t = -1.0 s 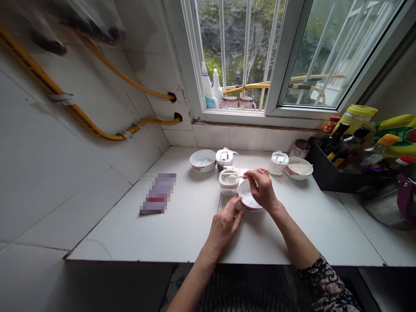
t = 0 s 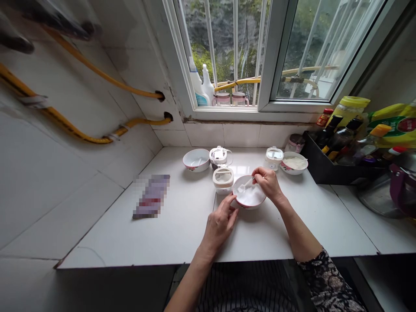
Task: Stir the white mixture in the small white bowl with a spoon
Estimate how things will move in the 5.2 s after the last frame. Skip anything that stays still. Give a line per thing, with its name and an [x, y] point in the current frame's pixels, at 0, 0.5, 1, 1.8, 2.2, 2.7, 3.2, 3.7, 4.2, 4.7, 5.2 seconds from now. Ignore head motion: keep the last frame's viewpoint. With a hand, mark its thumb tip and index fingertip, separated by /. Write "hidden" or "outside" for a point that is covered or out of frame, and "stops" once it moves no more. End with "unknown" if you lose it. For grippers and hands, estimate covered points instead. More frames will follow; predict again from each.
small white plastic spoon: [246, 185] [248, 183] [235, 168] [245, 187] [245, 187] [245, 188] [248, 184] [231, 175] [244, 184] [245, 187] [247, 182]
right hand: [257, 177]/[251, 178] [259, 175]/[255, 176] [246, 168]/[242, 168] [251, 179]/[247, 184] [254, 178]/[251, 181] [254, 180]/[249, 183] [259, 176]/[255, 177] [242, 172]/[238, 173] [253, 177]/[248, 180] [253, 179]/[249, 182] [260, 175]/[256, 175]

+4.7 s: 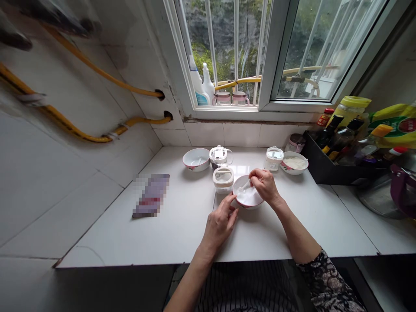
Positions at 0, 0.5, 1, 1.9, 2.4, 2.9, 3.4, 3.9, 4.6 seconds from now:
small white plastic spoon: [245, 186] [248, 182] [229, 175] [247, 184] [244, 188] [247, 185] [238, 169] [250, 181] [245, 186]
right hand: [253, 179]/[249, 182] [260, 174]/[256, 175] [240, 172]/[235, 175] [254, 178]/[249, 180] [253, 180]/[247, 183] [259, 175]/[254, 177] [252, 167]/[248, 167] [261, 172]/[256, 174] [254, 179]/[249, 180]

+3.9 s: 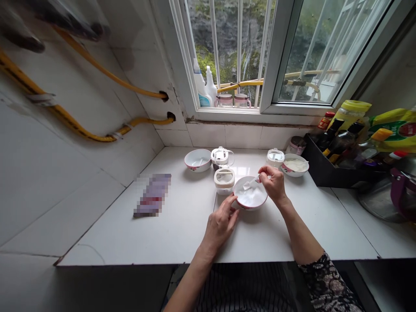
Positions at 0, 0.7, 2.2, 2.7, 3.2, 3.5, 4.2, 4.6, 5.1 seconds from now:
small white plastic spoon: [252, 182] [246, 187] [250, 184] [247, 188] [249, 181] [233, 173] [248, 190] [249, 187] [249, 180]
right hand: [262, 173]/[258, 176] [255, 180]/[250, 181] [260, 175]/[256, 179] [256, 180]/[252, 183] [260, 174]/[257, 175] [247, 172]/[242, 172] [253, 180]/[250, 184] [258, 178]/[255, 181] [260, 173]/[257, 174]

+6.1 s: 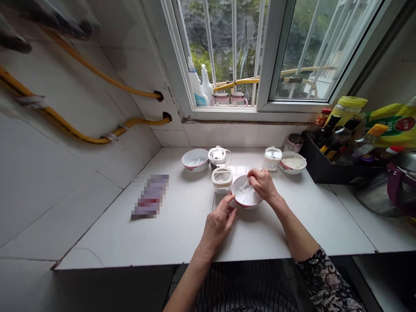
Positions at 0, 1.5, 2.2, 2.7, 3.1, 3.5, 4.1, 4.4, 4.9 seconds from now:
small white plastic spoon: [244, 185] [228, 173] [244, 188] [246, 185] [247, 180] [233, 169] [246, 188] stops
right hand: [252, 177]/[246, 180] [241, 173]/[235, 174] [251, 179]/[246, 183] [256, 176]/[251, 177] [258, 173]/[255, 173] [244, 169]/[239, 169] [252, 177]/[249, 181] [252, 178]/[249, 181] [251, 180]/[248, 184]

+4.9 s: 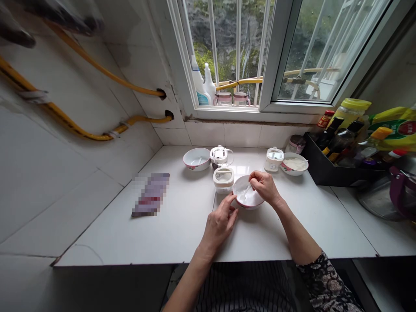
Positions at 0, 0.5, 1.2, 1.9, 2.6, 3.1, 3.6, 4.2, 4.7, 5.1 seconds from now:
small white plastic spoon: [246, 191] [250, 192] [253, 182] [243, 173] [250, 185] [249, 186] [251, 183] [238, 170] [247, 187] [248, 186]
right hand: [253, 181]/[250, 185] [256, 180]/[254, 185] [263, 173]/[260, 174] [257, 169]/[250, 171] [258, 178]/[254, 182] [258, 178]/[254, 182] [261, 173]/[259, 175] [253, 173]/[246, 172] [254, 180]/[250, 184] [260, 176]/[256, 178]

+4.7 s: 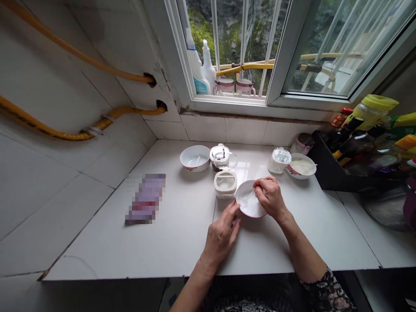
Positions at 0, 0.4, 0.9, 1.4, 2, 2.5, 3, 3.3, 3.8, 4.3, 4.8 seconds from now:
small white plastic spoon: [251, 194] [252, 193] [248, 180] [249, 182] [250, 192] [253, 188] [232, 179] [248, 181] [248, 193] [251, 190] [253, 183]
right hand: [259, 186]/[254, 190] [265, 183]/[261, 185] [262, 172]/[260, 173] [263, 178]/[256, 179] [262, 184]/[258, 187] [266, 180]/[263, 181] [247, 180]/[241, 181] [261, 177]/[254, 177] [257, 185]/[251, 189] [264, 181]/[261, 183] [266, 177]/[264, 177]

